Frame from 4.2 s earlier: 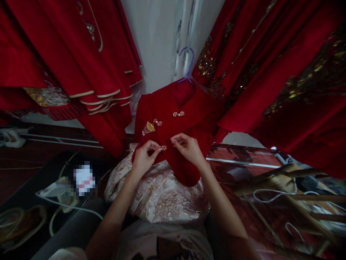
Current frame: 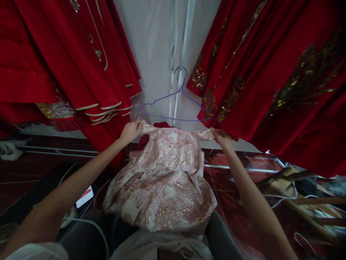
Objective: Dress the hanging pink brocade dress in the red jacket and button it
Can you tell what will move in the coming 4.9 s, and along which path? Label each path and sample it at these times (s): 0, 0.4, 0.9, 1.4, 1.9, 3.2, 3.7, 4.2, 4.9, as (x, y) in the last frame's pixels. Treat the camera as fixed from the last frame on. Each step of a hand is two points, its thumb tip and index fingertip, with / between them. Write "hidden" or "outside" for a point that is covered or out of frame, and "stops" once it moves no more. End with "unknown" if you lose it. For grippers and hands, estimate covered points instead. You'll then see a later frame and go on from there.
red jacket with flower buttons: (158, 126) (158, 126) (158, 126) (158, 126) (158, 126) (158, 126) (148, 134) (140, 141) (139, 120)
left hand: (143, 123)/(144, 124) (181, 130)/(180, 131) (181, 136)/(180, 138) (185, 135)/(185, 138) (145, 114)/(145, 114) (143, 117)/(154, 121) unknown
right hand: (212, 128)/(213, 131) (196, 120)/(196, 120) (229, 124)/(230, 126) (212, 107)/(210, 108) (211, 107)/(209, 106) (208, 109)/(208, 110) (206, 110)/(207, 112) (207, 109)/(208, 112) (211, 107)/(210, 108)

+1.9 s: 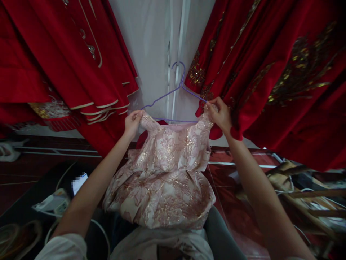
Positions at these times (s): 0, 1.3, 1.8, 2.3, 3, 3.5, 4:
red jacket with flower buttons: (143, 138) (143, 138) (139, 139) (136, 141) (135, 119) (153, 117) (151, 122)
left hand: (142, 113)/(142, 113) (140, 116)/(151, 120) unknown
right hand: (208, 104)/(207, 104) (205, 107)/(206, 108) (204, 107)/(205, 109) (204, 107)/(206, 109) (208, 104)/(207, 105) (203, 103)/(205, 111) (179, 113)/(181, 113)

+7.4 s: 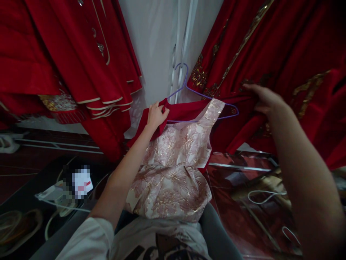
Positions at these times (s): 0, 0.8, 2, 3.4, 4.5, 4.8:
red jacket with flower buttons: (183, 111) (183, 113) (175, 107) (175, 110) (175, 115) (174, 116)
left hand: (166, 108)/(165, 111) (166, 109)/(165, 111) (154, 114)/(153, 108) (174, 123)/(174, 120) (157, 133)/(160, 126) (143, 134)/(143, 134)
right hand: (240, 89)/(238, 89) (221, 100)/(223, 100) (196, 128)/(199, 118) (178, 118)/(176, 115) (187, 144)/(186, 124) (208, 139)/(203, 133)

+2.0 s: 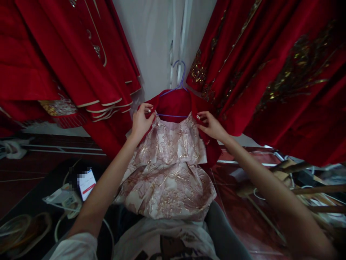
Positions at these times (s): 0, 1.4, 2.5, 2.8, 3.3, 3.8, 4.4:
red jacket with flower buttons: (176, 105) (175, 109) (176, 114) (175, 115) (173, 128) (175, 126) (176, 126)
left hand: (154, 114)/(153, 108) (175, 122)/(175, 120) (158, 133)/(161, 126) (144, 135)/(144, 135) (176, 152)/(175, 154) (159, 139)/(159, 138) (157, 125)/(156, 125)
right hand: (198, 126)/(200, 116) (179, 117)/(177, 114) (189, 143)/(187, 123) (210, 137)/(205, 131) (185, 130)/(190, 136) (169, 134)/(165, 128) (161, 125)/(160, 123)

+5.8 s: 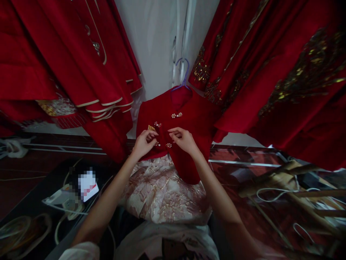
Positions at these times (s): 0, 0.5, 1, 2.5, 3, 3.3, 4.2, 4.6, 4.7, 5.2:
red jacket with flower buttons: (176, 126) (176, 129) (175, 129) (170, 123) (170, 126) (173, 127) (175, 128) stops
left hand: (156, 139)/(157, 135) (159, 148)/(161, 146) (158, 148)/(158, 145) (155, 142)/(153, 141) (154, 146)/(152, 145) (159, 148)/(159, 146) (161, 150)/(162, 147) (163, 148)/(162, 147) (163, 147)/(162, 147) (158, 126)/(160, 125)
right hand: (170, 135)/(168, 132) (167, 150)/(170, 149) (162, 145)/(164, 145) (158, 133)/(158, 137) (157, 136)/(156, 140) (164, 142)/(162, 143) (166, 145)/(164, 144) (166, 147)/(164, 145) (165, 149)/(165, 145) (164, 149)/(166, 146)

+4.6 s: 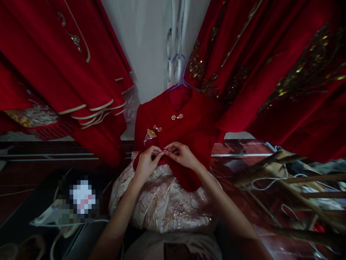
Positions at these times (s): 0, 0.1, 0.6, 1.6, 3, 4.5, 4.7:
red jacket with flower buttons: (176, 131) (175, 130) (175, 131) (180, 133) (179, 104) hidden hidden
pink brocade dress: (163, 198) (163, 198) (163, 198) (163, 198) (163, 198) (171, 173) (172, 174)
left hand: (163, 153)/(162, 152) (163, 153)/(162, 152) (156, 130)/(158, 127) (180, 118)/(179, 117) (161, 106)/(156, 106) (171, 127)/(170, 128) (170, 128)/(170, 130)
right hand: (166, 152)/(165, 150) (166, 154)/(165, 150) (164, 155)/(166, 150) (173, 162)/(172, 157) (210, 99)/(214, 103) (213, 106)/(211, 106) (222, 112)/(222, 112)

